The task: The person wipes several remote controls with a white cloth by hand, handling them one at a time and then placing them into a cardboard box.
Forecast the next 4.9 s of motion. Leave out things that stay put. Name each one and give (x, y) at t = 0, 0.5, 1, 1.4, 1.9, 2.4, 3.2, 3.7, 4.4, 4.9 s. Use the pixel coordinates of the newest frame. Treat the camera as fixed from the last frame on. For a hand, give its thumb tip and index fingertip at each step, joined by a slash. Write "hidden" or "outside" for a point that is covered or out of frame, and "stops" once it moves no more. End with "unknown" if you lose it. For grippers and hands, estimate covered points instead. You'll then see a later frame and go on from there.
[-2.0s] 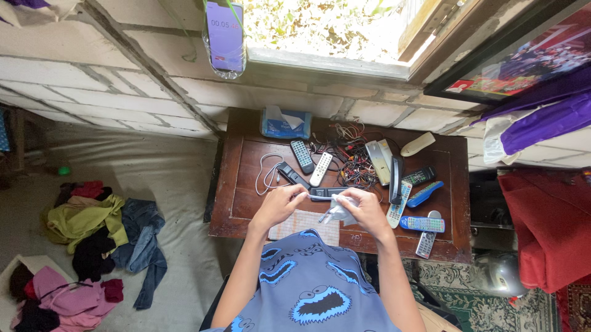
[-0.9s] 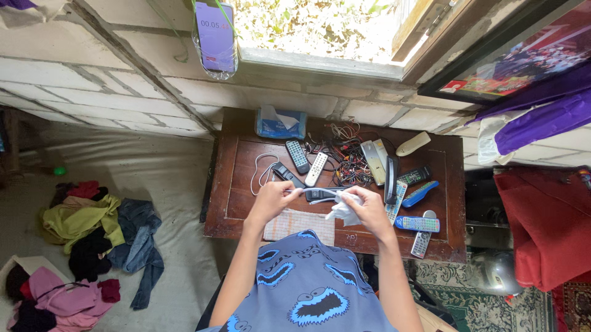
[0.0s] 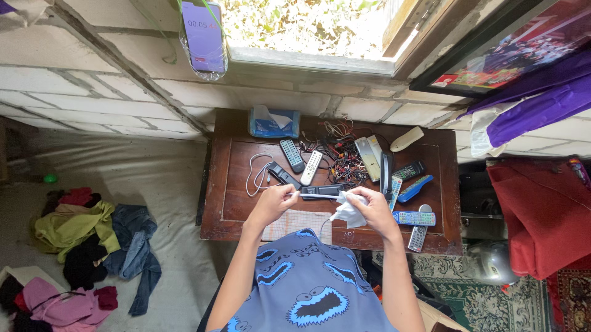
pale blue-grey cable: (319, 196) (317, 194) (322, 194) (327, 196) (327, 195) (325, 194) (324, 198) (284, 198) (311, 193) (312, 192)
white wiping cloth: (350, 212) (348, 215) (351, 214) (348, 212) (347, 212) (352, 213) (348, 213) (359, 188) (336, 202) (347, 203)
left hand: (298, 194)/(290, 199) (297, 193)/(290, 198) (305, 193)/(300, 199) (320, 197)/(317, 199) (317, 195)/(316, 194) (312, 194)/(311, 195) (310, 197)/(307, 196) (321, 205)/(317, 204) (307, 194)/(302, 193) (299, 191)/(296, 192)
right hand: (348, 198)/(344, 197) (345, 202)/(342, 201) (348, 201)/(347, 201) (346, 200)/(344, 201) (343, 199)/(341, 200) (348, 200)/(345, 201) (349, 201)/(346, 200) (372, 176)/(370, 173) (336, 203)/(333, 199) (347, 202)/(344, 198)

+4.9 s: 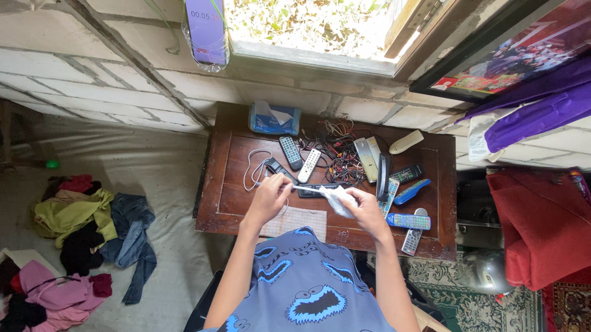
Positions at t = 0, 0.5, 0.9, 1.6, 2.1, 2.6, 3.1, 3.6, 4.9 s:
pale blue-grey cable: (305, 188) (306, 191) (310, 190) (310, 191) (308, 190) (310, 189) (310, 190) (306, 183) (336, 203)
white wiping cloth: (339, 201) (334, 201) (327, 201) (337, 200) (333, 200) (330, 201) (328, 203) (349, 201) (393, 222)
left hand: (291, 186)/(289, 187) (297, 189)/(294, 190) (310, 194)/(308, 193) (302, 191)/(298, 191) (300, 191)/(297, 192) (308, 192)/(306, 192) (308, 194)/(305, 193) (289, 180)/(288, 181) (335, 203)/(333, 205)
right hand: (339, 200)/(336, 196) (334, 201)/(332, 198) (326, 200)/(323, 197) (336, 199)/(334, 197) (332, 198)/(331, 197) (329, 199)/(326, 198) (327, 201)/(325, 200) (348, 199)/(345, 200) (356, 206)/(346, 203)

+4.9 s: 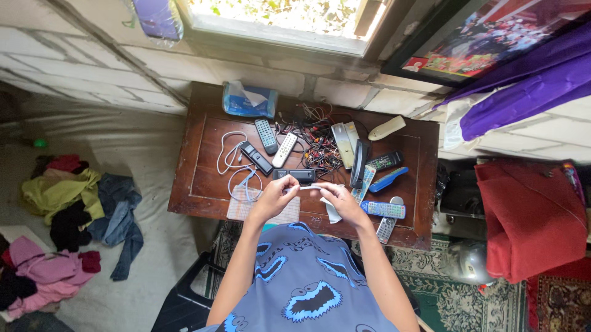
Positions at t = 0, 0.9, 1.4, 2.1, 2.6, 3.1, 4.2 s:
pale blue-grey cable: (300, 188) (337, 177) (341, 183) (307, 186) (345, 177) (315, 180) (327, 181)
left hand: (298, 188)/(296, 189) (312, 196)/(314, 185) (315, 199)/(315, 199) (288, 170)/(287, 168) (315, 191)/(308, 195) (301, 179)/(288, 186) (313, 182)/(304, 185)
right hand: (321, 192)/(312, 188) (387, 157)/(386, 148) (398, 151)/(397, 146) (329, 206)/(325, 214) (393, 169)/(388, 168) (338, 182)/(337, 182) (344, 167)/(340, 172)

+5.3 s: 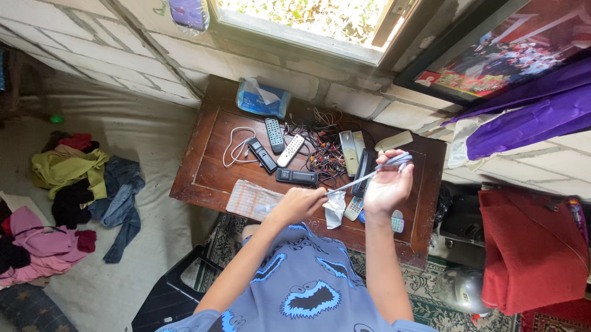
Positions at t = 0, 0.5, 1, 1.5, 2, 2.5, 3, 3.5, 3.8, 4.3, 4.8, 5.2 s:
pale blue-grey cable: (374, 172) (319, 185) (355, 171) (280, 186) (234, 215) (258, 260) outside outside outside outside outside outside
left hand: (325, 201)/(320, 198) (302, 178)/(303, 172) (312, 195)/(312, 194) (269, 200)/(266, 191) (235, 205)/(243, 203) (264, 253)/(269, 255) outside outside outside outside outside/(344, 331) outside
right hand: (412, 165)/(399, 154) (333, 196)/(334, 201) (380, 162)/(366, 159) (287, 184)/(285, 186) (235, 225)/(238, 230) (253, 270)/(249, 271) outside outside outside outside outside outside

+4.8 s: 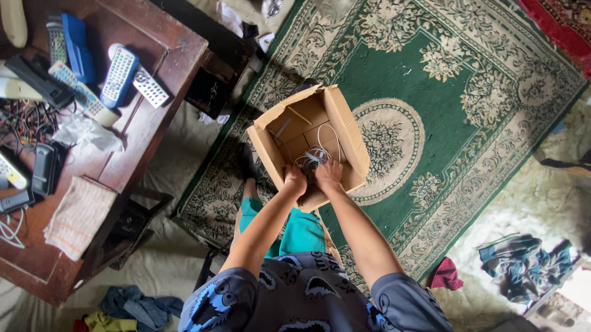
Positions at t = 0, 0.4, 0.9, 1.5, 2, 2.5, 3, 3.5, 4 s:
pale blue-grey cable: (314, 161) (303, 179) (303, 179) (303, 179) (303, 179) hidden hidden hidden hidden
white wiping cloth: (88, 133) (88, 133) (88, 133) (88, 133) (88, 133) (125, 185) (109, 181) (80, 197) (28, 269)
white remote with dark back: (10, 170) (10, 170) (10, 170) (10, 170) (10, 170) (10, 170) (31, 200) (26, 267) (21, 299)
left hand: (303, 181)/(299, 175) (304, 194)/(307, 185) (227, 247)/(214, 231) (122, 273)/(95, 264) (102, 251)/(72, 241) (68, 209)/(42, 208) (59, 202)/(35, 200) (37, 277)/(44, 265) (31, 303)/(43, 288)
right hand: (316, 171)/(322, 168) (311, 179)/(320, 170) (289, 220)/(294, 201) (129, 228)/(126, 200) (110, 195)/(106, 169) (126, 190)/(118, 179) (104, 184)/(104, 177) (70, 206)/(71, 200) (36, 278)/(17, 277)

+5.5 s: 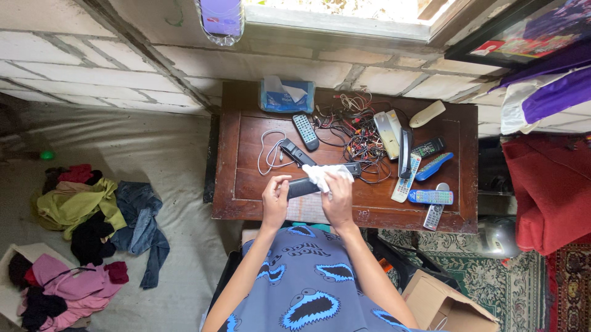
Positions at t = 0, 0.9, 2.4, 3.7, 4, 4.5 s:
white wiping cloth: (325, 175) (326, 176) (316, 184) (321, 184) (322, 183) (321, 188)
left hand: (286, 183)/(290, 180) (282, 180)/(286, 179) (291, 176)/(295, 174) (278, 171)/(285, 172) stops
right hand: (323, 187)/(323, 176) (328, 189)/(327, 176) (314, 195)/(313, 179) (321, 192)/(323, 176) stops

